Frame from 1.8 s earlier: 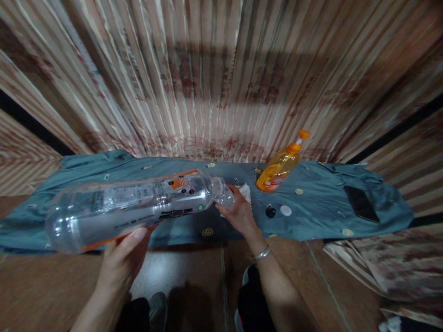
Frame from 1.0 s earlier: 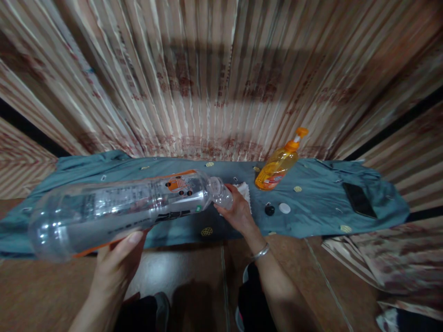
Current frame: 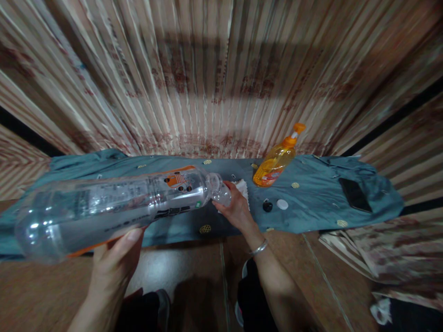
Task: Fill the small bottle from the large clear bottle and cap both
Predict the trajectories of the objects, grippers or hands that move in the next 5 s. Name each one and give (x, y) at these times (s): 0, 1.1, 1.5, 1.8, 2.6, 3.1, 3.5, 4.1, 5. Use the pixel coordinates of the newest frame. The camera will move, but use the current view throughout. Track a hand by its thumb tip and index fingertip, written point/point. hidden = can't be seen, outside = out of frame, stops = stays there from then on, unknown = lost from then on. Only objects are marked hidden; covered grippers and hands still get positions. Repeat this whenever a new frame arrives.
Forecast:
large clear plastic bottle with orange and grey label: (115, 211) (115, 211) (115, 210) (115, 210) (115, 210) (116, 209) (116, 209) (117, 209) (124, 201)

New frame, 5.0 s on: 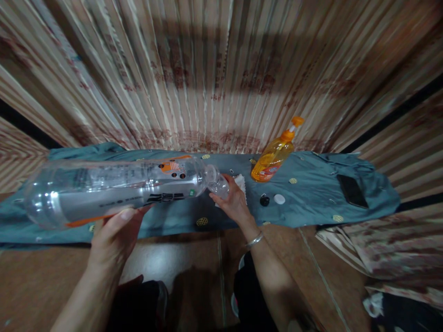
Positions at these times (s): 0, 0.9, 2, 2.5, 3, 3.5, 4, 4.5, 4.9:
large clear plastic bottle with orange and grey label: (118, 188) (123, 184) (125, 183) stops
left hand: (136, 204)/(133, 212) (139, 201)/(136, 208) (138, 202)/(130, 205) (138, 204)/(129, 205) (136, 204)/(127, 210) (136, 203)/(125, 205) (137, 202)/(126, 205) (138, 203)/(129, 209) (138, 202)/(130, 209)

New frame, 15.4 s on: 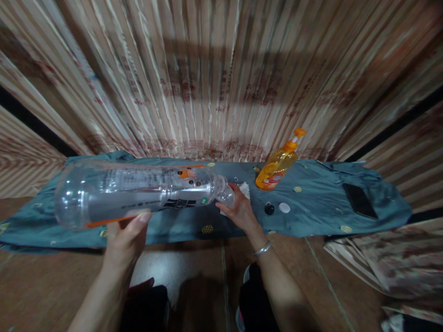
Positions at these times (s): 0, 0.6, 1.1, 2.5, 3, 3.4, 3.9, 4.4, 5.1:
left hand: (150, 211)/(139, 216) (150, 212)/(140, 217) (149, 212)/(140, 218) (149, 209)/(139, 215) (153, 210)/(141, 197) (161, 207)/(144, 184) (161, 207)/(141, 183) (162, 206)/(139, 182) (162, 205)/(145, 209)

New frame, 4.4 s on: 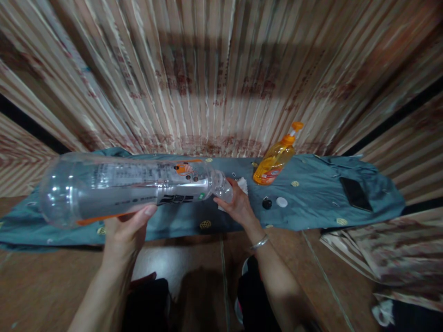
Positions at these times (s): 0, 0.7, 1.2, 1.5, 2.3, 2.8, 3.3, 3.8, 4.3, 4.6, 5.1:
left hand: (157, 202)/(133, 178) (157, 201)/(140, 206) (158, 201)/(143, 197) (158, 202)/(138, 196) (155, 201)/(143, 209) (155, 200)/(141, 203) (155, 199)/(141, 198) (157, 200)/(146, 201) (156, 200)/(144, 194) (156, 201)/(136, 179) (151, 200)/(134, 186)

